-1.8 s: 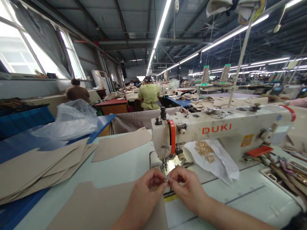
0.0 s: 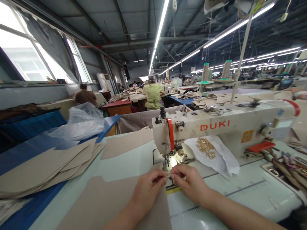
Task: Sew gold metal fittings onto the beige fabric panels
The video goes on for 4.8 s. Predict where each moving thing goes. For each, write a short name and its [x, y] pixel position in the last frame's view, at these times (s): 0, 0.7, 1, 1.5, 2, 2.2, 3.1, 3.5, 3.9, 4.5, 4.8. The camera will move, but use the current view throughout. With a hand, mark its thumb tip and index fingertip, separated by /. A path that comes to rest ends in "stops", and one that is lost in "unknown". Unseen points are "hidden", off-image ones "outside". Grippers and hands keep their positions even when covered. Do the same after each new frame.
beige fabric panel: [120, 203] [122, 216] [121, 219] [126, 217] [128, 211] [129, 210] [133, 197] [133, 197] [134, 196] [130, 200] [129, 204]
gold metal ring: [169, 175] [162, 181] [160, 178] hidden hidden hidden hidden hidden hidden hidden hidden
left hand: [166, 179]/[171, 179] [156, 190]/[157, 175] [158, 184]/[162, 178] [163, 176]/[166, 183] [162, 176]/[165, 182] [163, 175]/[165, 182] [165, 174]/[168, 180] stops
right hand: [173, 176]/[173, 181] [169, 182]/[170, 183] [163, 178]/[166, 179] [165, 175]/[167, 180] [180, 196]/[175, 194] [173, 194]/[174, 191] [170, 197]/[171, 197] [170, 197]/[172, 196] [170, 197]/[172, 198] [169, 189]/[168, 188] [170, 189]/[170, 189]

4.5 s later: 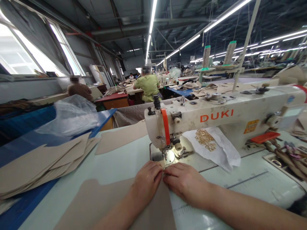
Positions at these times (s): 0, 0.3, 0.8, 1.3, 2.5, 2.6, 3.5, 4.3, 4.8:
beige fabric panel: [118, 204] [117, 207] [123, 198] [127, 184] [125, 191] [125, 189] [127, 186] [127, 187] [100, 225]
left hand: [161, 170]/[165, 175] [161, 171]/[165, 175] [163, 166]/[168, 168] [163, 159]/[167, 159] [163, 165]/[167, 160] [162, 167]/[165, 160] [161, 163]/[165, 158] [162, 161]/[166, 156] [150, 190]/[155, 170]
right hand: [166, 185]/[165, 184] [166, 185]/[167, 184] [169, 179]/[171, 178] [169, 170]/[169, 169] [169, 172]/[168, 170] [169, 174]/[170, 173] [169, 173]/[168, 170] [169, 171]/[168, 169] [165, 186]/[164, 186]

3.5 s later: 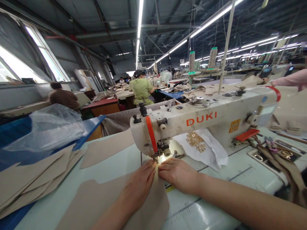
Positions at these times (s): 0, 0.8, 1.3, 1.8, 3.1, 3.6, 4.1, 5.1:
beige fabric panel: [115, 201] [115, 203] outside hidden [101, 153] stops
beige fabric panel: [24, 179] [24, 179] [24, 179] [24, 179] outside outside outside outside
left hand: [152, 171]/[157, 165] [153, 169]/[158, 163] [141, 203]/[146, 179] unknown
right hand: [161, 180]/[160, 178] [161, 178]/[160, 177] [156, 195]/[156, 196] [158, 192]/[159, 195] [159, 190]/[159, 197] [159, 194]/[159, 200] [159, 217]/[146, 210] [159, 209]/[149, 205]

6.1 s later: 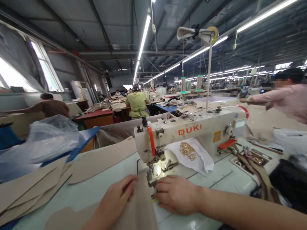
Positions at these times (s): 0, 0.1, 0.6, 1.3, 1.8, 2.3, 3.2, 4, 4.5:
beige fabric panel: [98, 218] [100, 213] [90, 224] stops
gold metal ring: hidden hidden hidden [180, 149] [151, 185] [152, 184] [145, 186] [144, 190] [147, 187]
small beige fabric tab: [138, 176] [144, 173] [144, 173] [147, 178] [149, 184] [149, 185] [144, 187] stops
left hand: [133, 184]/[136, 186] [142, 180]/[145, 182] [143, 178]/[144, 181] [143, 181]/[147, 180] [146, 187]/[150, 189] [148, 187]/[149, 188] [145, 182]/[144, 187] [143, 194]/[142, 193] [144, 190]/[142, 191]
right hand: [161, 203]/[160, 199] [169, 194]/[168, 192] [179, 151]/[180, 149] [183, 153]/[180, 156] [152, 185]/[153, 186] [152, 183]/[153, 182] [145, 188]/[149, 186] [143, 201]/[149, 188] [152, 188]/[151, 191]

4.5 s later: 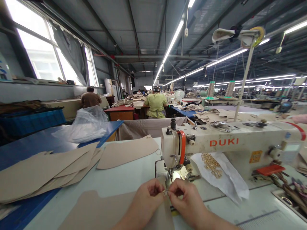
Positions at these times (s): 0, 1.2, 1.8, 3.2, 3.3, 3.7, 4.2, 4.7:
beige fabric panel: [115, 211] [115, 211] [115, 211] outside outside outside [124, 228] [127, 223]
small beige fabric tab: [165, 193] [168, 193] [168, 193] [167, 187] [168, 188] hidden hidden hidden
left hand: [163, 196]/[161, 196] [168, 193]/[169, 197] [166, 195]/[169, 200] stops
right hand: [171, 196]/[171, 199] [170, 193]/[171, 199] [172, 195]/[169, 200] [169, 194]/[171, 201] [171, 192]/[171, 198] outside [170, 228]/[174, 228] [170, 227]/[174, 229]

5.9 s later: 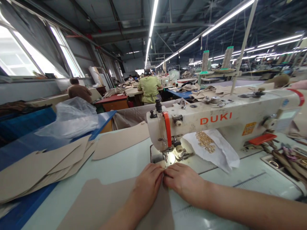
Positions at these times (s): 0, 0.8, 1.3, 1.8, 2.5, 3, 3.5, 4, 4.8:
beige fabric panel: [118, 204] [128, 187] [128, 190] [126, 190] [128, 184] [127, 188] [107, 219] [89, 200] [121, 142]
left hand: [162, 172]/[167, 175] [164, 160]/[168, 161] [163, 160]/[168, 161] [162, 170]/[166, 163] [161, 167]/[166, 161] [163, 165]/[167, 160] [153, 190]/[158, 173] outside/[80, 205] [133, 146]/[131, 139]
right hand: [166, 186]/[166, 184] [169, 173]/[168, 170] [170, 174]/[167, 170] [169, 178]/[169, 177] [170, 175]/[169, 174] [171, 175]/[168, 173] [164, 195]/[163, 197] [165, 192]/[160, 192] [164, 183]/[162, 187]

